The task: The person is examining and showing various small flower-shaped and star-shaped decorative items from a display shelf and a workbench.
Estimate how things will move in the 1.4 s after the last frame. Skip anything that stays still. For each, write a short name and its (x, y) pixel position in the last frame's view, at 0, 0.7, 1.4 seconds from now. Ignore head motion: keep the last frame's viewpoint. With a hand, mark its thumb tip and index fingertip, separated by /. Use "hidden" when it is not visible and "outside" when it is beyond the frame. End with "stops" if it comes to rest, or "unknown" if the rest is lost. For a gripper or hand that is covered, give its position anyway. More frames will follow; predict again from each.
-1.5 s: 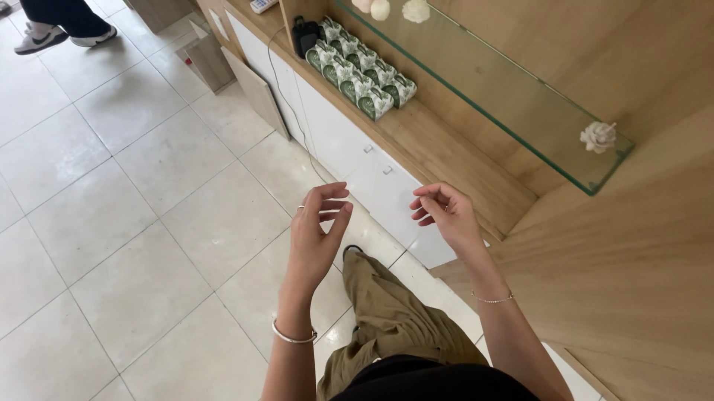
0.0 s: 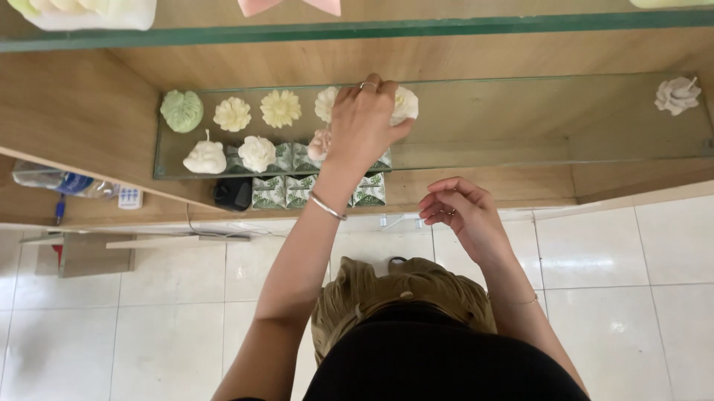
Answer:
white flower-shaped candle with yellow center: (403, 105) (475, 184) (464, 186)
left hand: (406, 122)/(392, 93) (478, 211)/(483, 159) (470, 196)/(447, 170)
right hand: (442, 192)/(432, 192) (523, 189)/(482, 153) (488, 224)/(494, 176)

